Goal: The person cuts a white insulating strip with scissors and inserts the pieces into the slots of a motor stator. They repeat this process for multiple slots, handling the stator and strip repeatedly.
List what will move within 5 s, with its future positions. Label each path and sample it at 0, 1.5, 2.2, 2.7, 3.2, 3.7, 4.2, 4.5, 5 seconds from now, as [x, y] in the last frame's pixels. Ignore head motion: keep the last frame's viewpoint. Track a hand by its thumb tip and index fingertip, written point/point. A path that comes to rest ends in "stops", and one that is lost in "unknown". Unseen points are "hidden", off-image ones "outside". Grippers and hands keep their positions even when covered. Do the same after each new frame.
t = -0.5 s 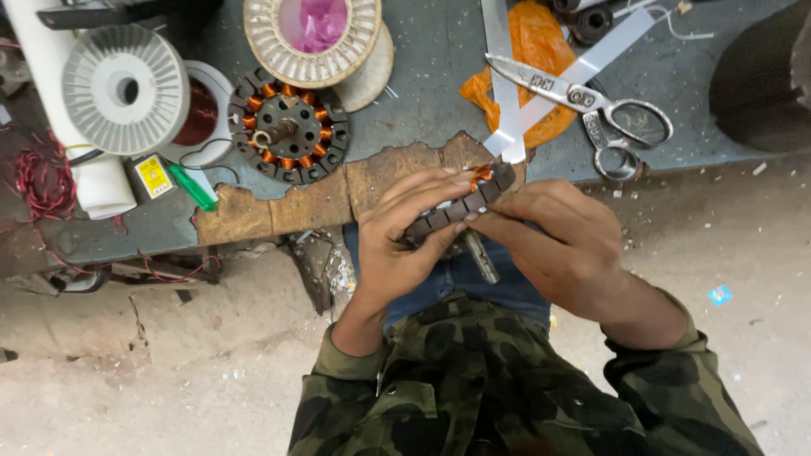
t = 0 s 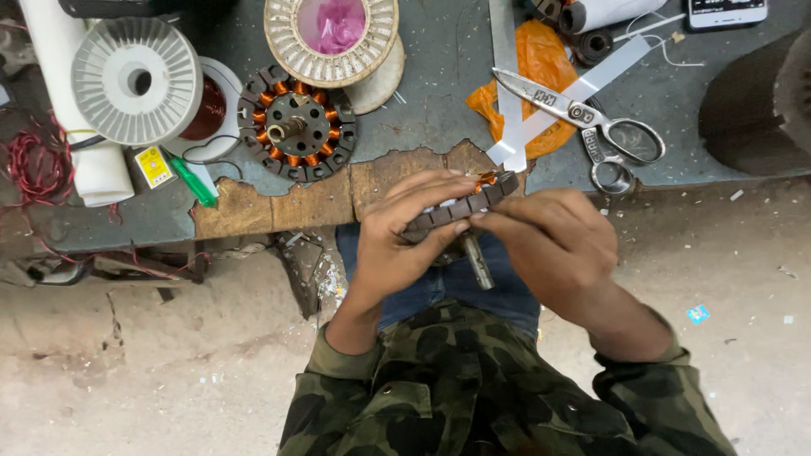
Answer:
copper-wound motor stator with shaft: [459, 208] [455, 218] [456, 175] [445, 189] [438, 143] [446, 142] stops
large metal scissors: [583, 115] [583, 115] [583, 115] [583, 115] [583, 115] [595, 125] [680, 177] [676, 214] [607, 263]
long white insulating strip: [570, 96] [570, 96] [570, 96] [570, 96] [570, 96] [570, 96] [598, 148] [616, 174] [630, 160]
left hand: [462, 229]/[465, 189] [478, 242]/[441, 177] [462, 196]/[436, 143] [457, 202]/[450, 169] [440, 118]/[434, 93] [497, 212]/[496, 173] [512, 209]/[518, 191] [533, 211]/[544, 196] [558, 187]/[552, 156]
right hand: [497, 224]/[490, 207] [468, 223]/[483, 229] [492, 168]/[504, 164] [485, 179]/[481, 186] [567, 141]/[559, 119] [626, 172]/[619, 119] [657, 218]/[698, 161] [616, 248]/[651, 204] [564, 292]/[588, 256]

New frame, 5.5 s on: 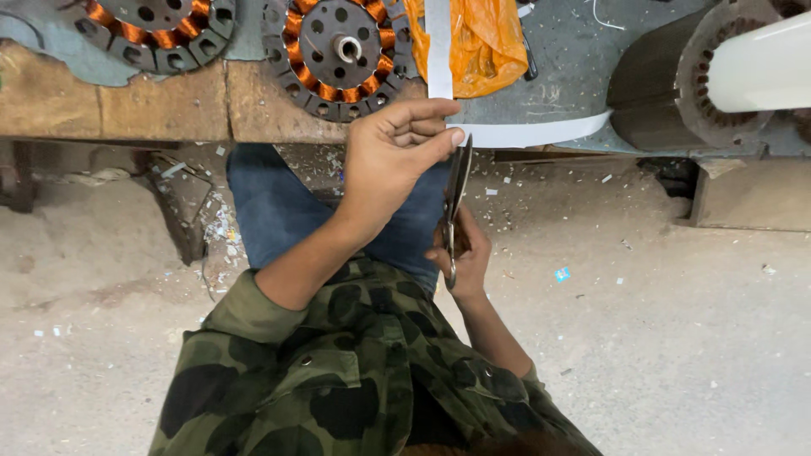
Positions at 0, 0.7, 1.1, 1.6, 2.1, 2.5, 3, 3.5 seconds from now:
large metal scissors: [452, 209] [453, 190] [467, 187] [448, 195] [448, 197] [474, 180] [569, 76] [568, 67]
long white insulating strip: [530, 133] [526, 90] [521, 91] [515, 92] [511, 93] [521, 85] stops
small white insulation piece: hidden hidden hidden hidden hidden [421, 129] [411, 169] [395, 170]
left hand: [454, 135]/[454, 105] [445, 121]/[441, 86] [440, 123]/[448, 96] [431, 127]/[428, 84] [430, 131]/[427, 90] [426, 137]/[427, 98] [401, 171]/[415, 152] [390, 171]/[400, 152]
right hand: [423, 256]/[449, 195] [419, 235]/[448, 183] [436, 230]/[459, 176] [416, 243]/[446, 181] [414, 238]/[444, 183] [440, 226]/[472, 171] [536, 120]/[598, 65] [422, 76]/[422, 37]

